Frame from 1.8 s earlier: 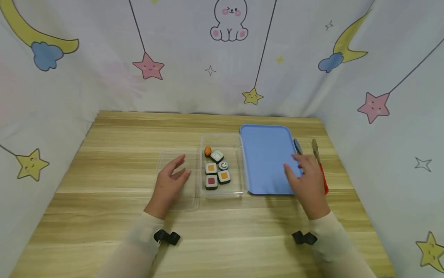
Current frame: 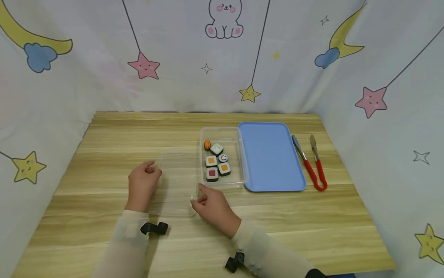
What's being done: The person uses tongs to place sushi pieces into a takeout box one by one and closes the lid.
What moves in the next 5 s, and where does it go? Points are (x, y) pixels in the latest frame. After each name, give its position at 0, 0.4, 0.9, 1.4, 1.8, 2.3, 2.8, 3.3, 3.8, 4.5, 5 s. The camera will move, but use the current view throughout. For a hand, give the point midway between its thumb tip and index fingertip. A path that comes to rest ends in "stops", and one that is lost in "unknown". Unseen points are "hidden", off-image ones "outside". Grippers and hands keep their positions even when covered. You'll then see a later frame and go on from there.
clear plastic lid: (174, 183) (169, 182) (167, 179) (181, 175) (198, 165) (209, 149) (214, 138) (217, 133) (222, 143) (225, 150) (222, 147)
left hand: (155, 165) (148, 166) (147, 164) (160, 164) (173, 159) (182, 144) (188, 137) (190, 142) (192, 145) (196, 148) (195, 142)
right hand: (191, 191) (189, 190) (186, 185) (198, 175) (214, 163) (226, 150) (233, 145) (235, 143) stops

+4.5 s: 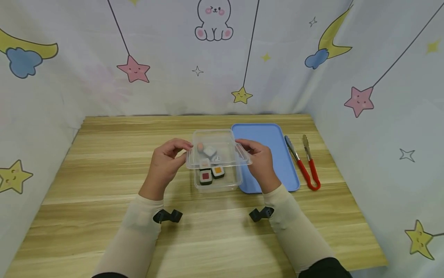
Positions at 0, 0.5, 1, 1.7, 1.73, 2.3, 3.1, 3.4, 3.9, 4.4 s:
left hand: (188, 152) (188, 145) (187, 145) (191, 147) (191, 147) (195, 149) (194, 151) (194, 150) (193, 150) (202, 152)
right hand: (231, 144) (231, 145) (232, 148) (232, 150) (232, 149) (232, 149) (231, 150) (231, 150) (230, 150) (217, 149)

